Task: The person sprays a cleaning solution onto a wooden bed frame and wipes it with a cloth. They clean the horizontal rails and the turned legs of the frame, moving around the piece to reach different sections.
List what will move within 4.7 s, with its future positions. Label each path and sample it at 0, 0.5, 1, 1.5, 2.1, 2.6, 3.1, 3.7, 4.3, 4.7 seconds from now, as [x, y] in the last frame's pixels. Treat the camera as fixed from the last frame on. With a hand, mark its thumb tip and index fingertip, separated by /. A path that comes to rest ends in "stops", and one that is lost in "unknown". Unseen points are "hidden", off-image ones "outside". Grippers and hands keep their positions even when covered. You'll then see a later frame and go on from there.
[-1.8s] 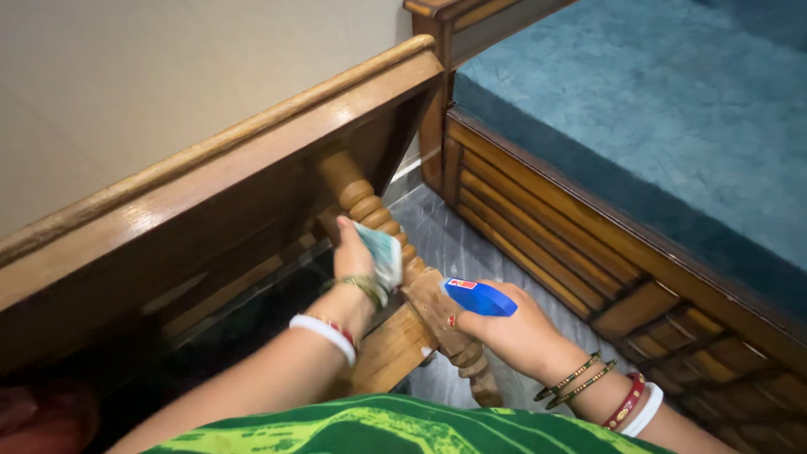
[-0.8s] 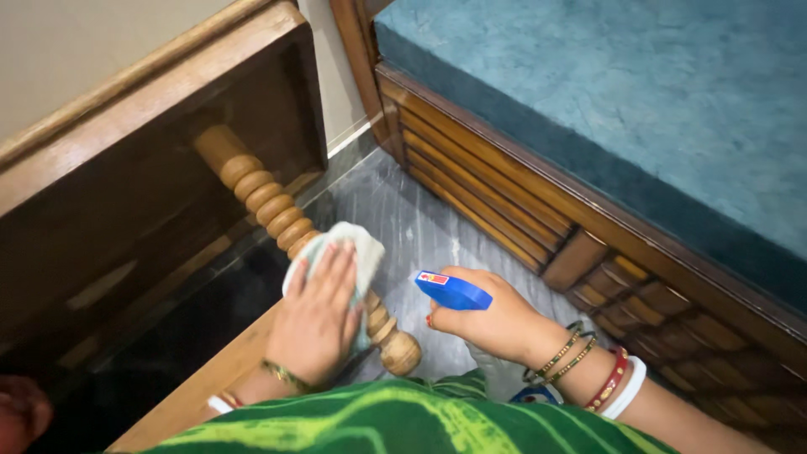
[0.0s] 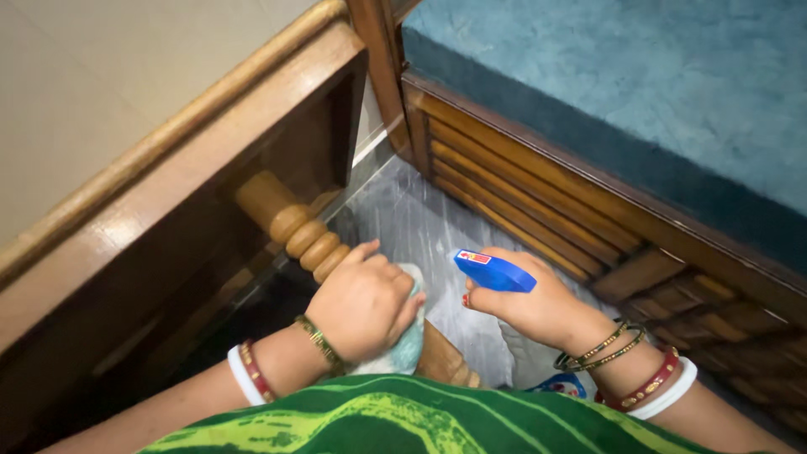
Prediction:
Colin spray bottle with blue trigger head: [527, 340] [517, 369] outside outside outside outside outside stops
white and teal cleaning cloth: [401, 330] [403, 385] [447, 317] [430, 332] [422, 339] [447, 320] [442, 330] [454, 316] [450, 347] [453, 344]
left hand: [421, 302]/[401, 300] [449, 348]/[432, 348] [420, 349]/[447, 322] [466, 333]/[458, 315] [449, 379]/[465, 353] [465, 329]/[432, 316] [433, 310]/[448, 308] [451, 306]/[436, 301] [430, 314]/[448, 311] [466, 324]/[464, 309]
right hand: [467, 300]/[475, 292] [462, 323]/[462, 311] [466, 412]/[466, 384] [473, 415]/[476, 395] [468, 417]/[471, 395] [458, 413]/[464, 395] [459, 407]/[461, 398] [462, 404]/[464, 391] [464, 403]/[465, 388] [458, 409]/[463, 391]

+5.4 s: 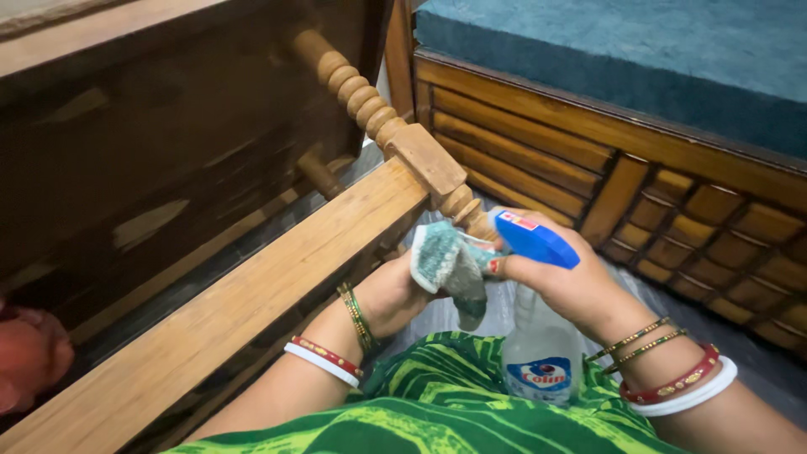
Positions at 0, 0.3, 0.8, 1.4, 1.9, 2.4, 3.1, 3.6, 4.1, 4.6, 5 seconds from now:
Colin spray bottle with blue trigger head: [538, 315] [552, 292] [571, 324] [576, 345] [578, 346] [582, 339] [590, 344] [592, 344] [602, 350] [600, 349] [600, 344]
white and teal cleaning cloth: [451, 265] [463, 277] [463, 312] [469, 276] [457, 266] [461, 237] [458, 222] [458, 209] [473, 230] [485, 230] [499, 255]
left hand: [443, 243]/[485, 249] [424, 216]/[444, 232] [437, 315]/[436, 295] [421, 239]/[447, 261] [422, 227]/[441, 232] [471, 274]/[485, 244] [502, 257]/[516, 233] [482, 260]/[489, 254] [504, 272]/[518, 241] [513, 233]/[461, 235] [486, 229]/[489, 226]
right hand: [498, 266]/[492, 230] [528, 231]/[525, 219] [527, 250]/[518, 224] [511, 272]/[523, 269] [521, 274]/[530, 279] [522, 272]/[526, 255] [534, 271]/[533, 257] [537, 273]/[538, 261] [545, 275]/[545, 262] [545, 275]/[545, 263] [547, 274]/[543, 271]

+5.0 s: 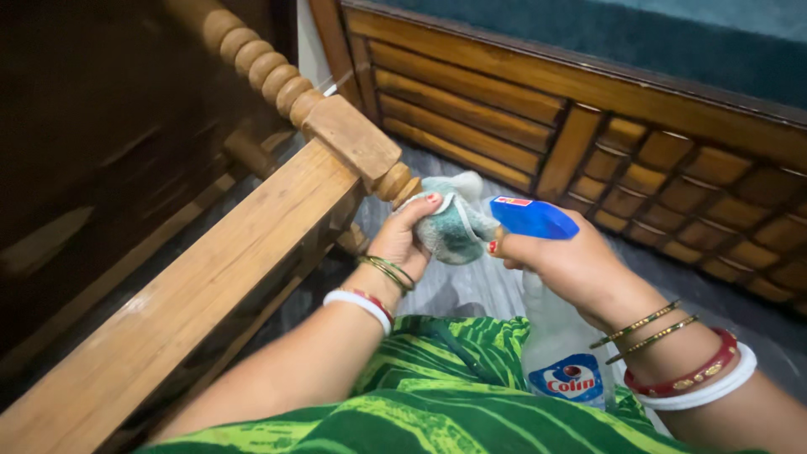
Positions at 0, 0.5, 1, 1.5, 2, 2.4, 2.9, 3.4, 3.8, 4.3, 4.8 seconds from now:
white and teal cleaning cloth: [451, 224] [445, 229] [427, 245] [398, 190] [401, 162] [429, 186] [403, 172] [426, 215] [433, 213] [450, 242] [439, 217]
left hand: [433, 199]/[438, 193] [443, 178]/[434, 188] [419, 202]/[438, 212] [433, 235]/[418, 187] [475, 190]/[445, 185] [467, 235]/[447, 179] [481, 192]/[459, 193] [450, 226]/[414, 204] [407, 182]/[416, 171] [432, 163]/[418, 175] [421, 183]/[434, 171]

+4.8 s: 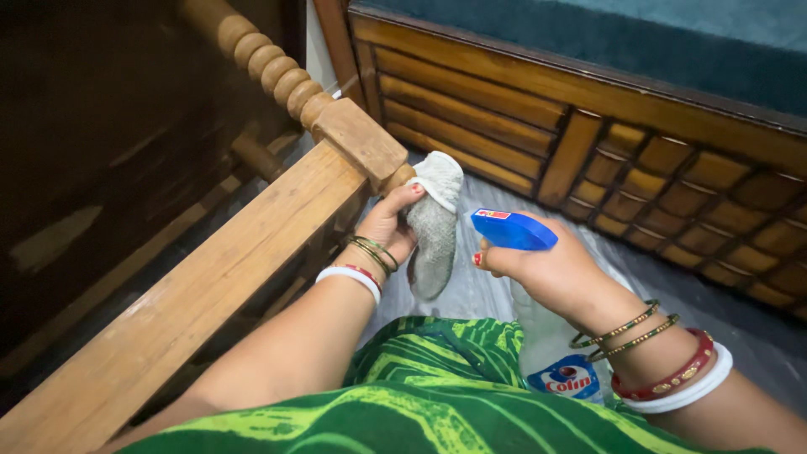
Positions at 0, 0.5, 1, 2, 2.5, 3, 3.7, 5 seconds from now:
Colin spray bottle with blue trigger head: [545, 320] [544, 322] [543, 324] [527, 321] [532, 323] stops
white and teal cleaning cloth: [434, 221] [445, 219] [436, 226] [401, 213] [414, 193] [427, 177] [416, 232] [415, 211]
left hand: [417, 187]/[429, 176] [424, 162]/[400, 186] [398, 199]/[410, 191] [424, 219]/[410, 195] [476, 200]/[445, 190] [467, 235]/[445, 185] [376, 195]/[389, 189] [362, 166]/[378, 154]

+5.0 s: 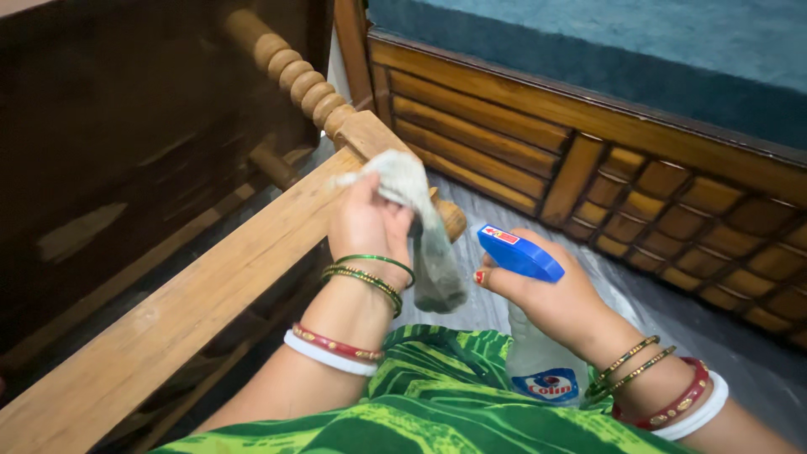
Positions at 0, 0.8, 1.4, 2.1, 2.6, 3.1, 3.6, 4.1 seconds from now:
white and teal cleaning cloth: [422, 221] [434, 254] [445, 229] [438, 247] [450, 232] [449, 260] [452, 235] [436, 221]
left hand: [373, 176]/[389, 165] [417, 240]/[445, 216] [452, 216]/[469, 189] [415, 223]/[444, 215] [458, 217]/[469, 198] [415, 225]/[440, 217] [467, 210]/[471, 202] [447, 238]/[465, 205]

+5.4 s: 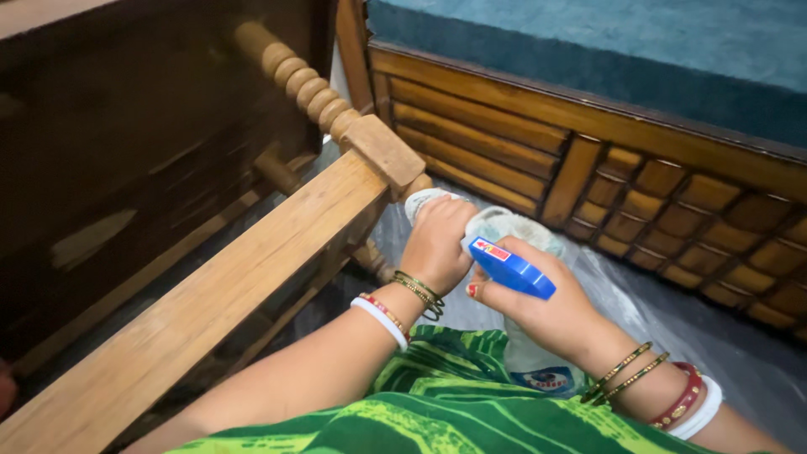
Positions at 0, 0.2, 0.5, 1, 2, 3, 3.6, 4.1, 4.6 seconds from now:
Colin spray bottle with blue trigger head: [530, 330] [524, 328] [515, 330] [504, 330] [493, 276] [502, 298] [522, 289] [494, 242] [481, 245]
white and teal cleaning cloth: [477, 224] [428, 207] [292, 167] [330, 189] [337, 186] [335, 161] [360, 213] [340, 200] [326, 200]
left hand: [474, 236]/[477, 216] [417, 181]/[412, 173] [268, 123]/[259, 123] [354, 188]/[346, 173] [348, 168]/[341, 160] [401, 145]/[396, 142] [374, 138]/[372, 138] [379, 140]/[383, 149] [364, 136]/[362, 137]
right hand: [474, 291]/[478, 276] [470, 291]/[480, 280] [459, 293]/[467, 282] [447, 296]/[454, 282] [450, 202]/[443, 176] [462, 239]/[460, 231] [481, 216]/[476, 210] [442, 183]/[425, 170] [434, 204]/[419, 190]

